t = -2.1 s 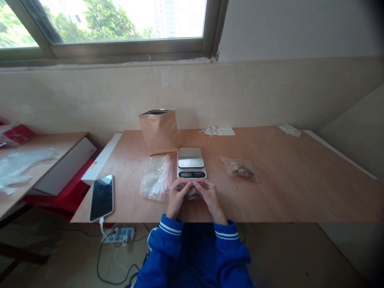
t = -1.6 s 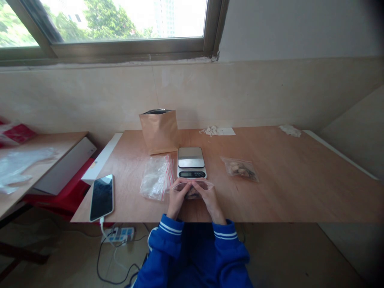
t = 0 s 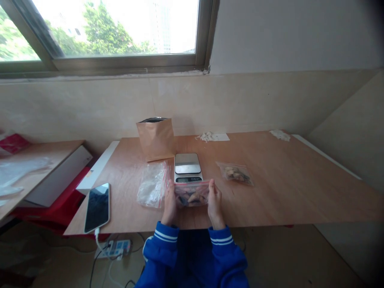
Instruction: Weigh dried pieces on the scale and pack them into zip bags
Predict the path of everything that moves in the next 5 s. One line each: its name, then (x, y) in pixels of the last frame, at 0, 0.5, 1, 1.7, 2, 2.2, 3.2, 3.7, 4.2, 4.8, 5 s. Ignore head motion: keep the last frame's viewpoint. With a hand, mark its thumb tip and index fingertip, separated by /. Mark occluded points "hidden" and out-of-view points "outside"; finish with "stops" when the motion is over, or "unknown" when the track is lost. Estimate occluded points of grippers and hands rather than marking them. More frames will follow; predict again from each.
filled clear zip bag: (192, 194) (192, 192) (201, 186) (239, 186) (239, 180) (235, 173) stops
brown kraft paper pouch: (157, 139) (157, 139) (157, 139) (157, 139) (158, 138) (157, 141) (161, 162) (162, 163) (163, 162) (164, 159) (165, 159)
right hand: (212, 180)/(200, 186) (214, 178)/(202, 185) (223, 170)/(213, 178) (249, 174)/(268, 171) (229, 177)/(239, 170) (226, 169)/(233, 162) (166, 179)/(158, 175) unknown

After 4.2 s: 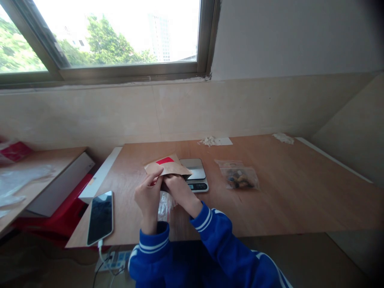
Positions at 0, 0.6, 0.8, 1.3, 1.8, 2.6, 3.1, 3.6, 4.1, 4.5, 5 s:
brown kraft paper pouch: (167, 169) (168, 166) (169, 165) (166, 160) (166, 160) (167, 160) stops
tan dried slice: hidden hidden hidden (201, 165) (191, 165) (186, 167) stops
dark round dried slice: hidden hidden hidden (211, 176) (195, 169) (196, 170) (194, 173) stops
left hand: (160, 176)/(160, 170) (159, 168)/(162, 162) (161, 168)/(163, 162) (155, 156)/(155, 153) (155, 157)/(155, 154) (156, 158)/(156, 156) (156, 159)/(156, 156) (155, 159)/(156, 156) (156, 159)/(156, 156) (156, 161)/(157, 158) (157, 168)/(157, 164)

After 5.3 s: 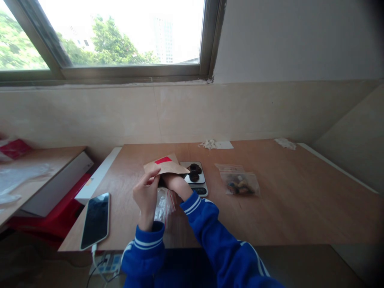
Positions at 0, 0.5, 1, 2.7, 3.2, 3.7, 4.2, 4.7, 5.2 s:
brown kraft paper pouch: (166, 167) (164, 167) (162, 169) (164, 173) (163, 172) (156, 167) (158, 164) stops
orange-brown dried piece: hidden hidden hidden hidden hidden (202, 183) (203, 177) stops
left hand: (157, 175)/(158, 169) (152, 174)/(154, 169) (148, 171)/(148, 166) (152, 185)/(153, 178) (150, 181)/(151, 176) (140, 164)/(139, 160) (146, 163)/(145, 162) stops
right hand: (158, 172)/(152, 169) (162, 182)/(156, 174) (189, 179)/(189, 181) (159, 183)/(153, 175) (161, 189)/(154, 187) (198, 175)/(199, 174) (205, 171)/(206, 172) (200, 169)/(203, 172) (211, 172)/(210, 172)

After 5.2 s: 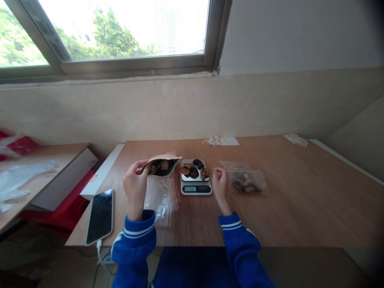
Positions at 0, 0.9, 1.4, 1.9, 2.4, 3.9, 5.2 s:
brown kraft paper pouch: (162, 164) (164, 165) (163, 165) (163, 164) (164, 161) (165, 160) (158, 153)
left hand: (149, 163)/(149, 163) (151, 164)/(150, 164) (150, 164)/(150, 163) (151, 164)/(151, 163) (151, 159)/(150, 158) (150, 162)/(147, 162) (132, 151)/(136, 151)
right hand: (215, 171)/(215, 171) (204, 175)/(196, 172) (183, 170)/(181, 167) (184, 163)/(184, 162) (206, 169)/(207, 169) (209, 182)/(206, 179) (220, 191)/(220, 183)

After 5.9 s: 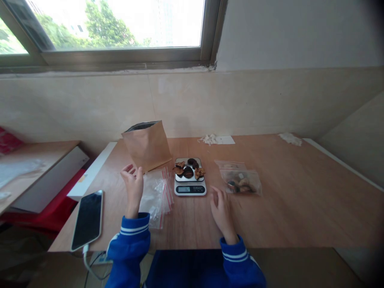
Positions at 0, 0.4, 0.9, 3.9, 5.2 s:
brown kraft paper pouch: (148, 146) (148, 146) (150, 146) (158, 168) (157, 169)
orange-brown dried piece: (199, 173) (200, 172) (217, 186) (222, 187) (222, 187)
left hand: (141, 166)/(132, 166) (129, 137)/(115, 128) (130, 138)/(127, 132) (151, 182)/(148, 183) (142, 179)/(138, 181)
right hand: (213, 195)/(211, 187) (198, 176)/(201, 164) (215, 186)/(216, 179) (153, 171)/(149, 161) (201, 169)/(199, 167)

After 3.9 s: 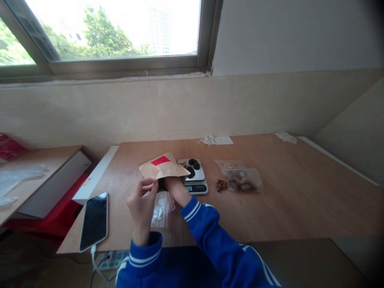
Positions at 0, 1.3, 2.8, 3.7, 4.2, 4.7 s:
brown kraft paper pouch: (162, 168) (161, 169) (163, 169) (153, 151) stops
empty clear zip bag: hidden hidden hidden (155, 202) (153, 197) (167, 188)
left hand: (156, 182)/(153, 183) (147, 179)/(143, 181) (155, 185)/(153, 184) (129, 146)/(132, 149) (163, 203)/(159, 213) (174, 193)/(175, 203)
right hand: (156, 172)/(152, 163) (202, 168)/(200, 167) unknown

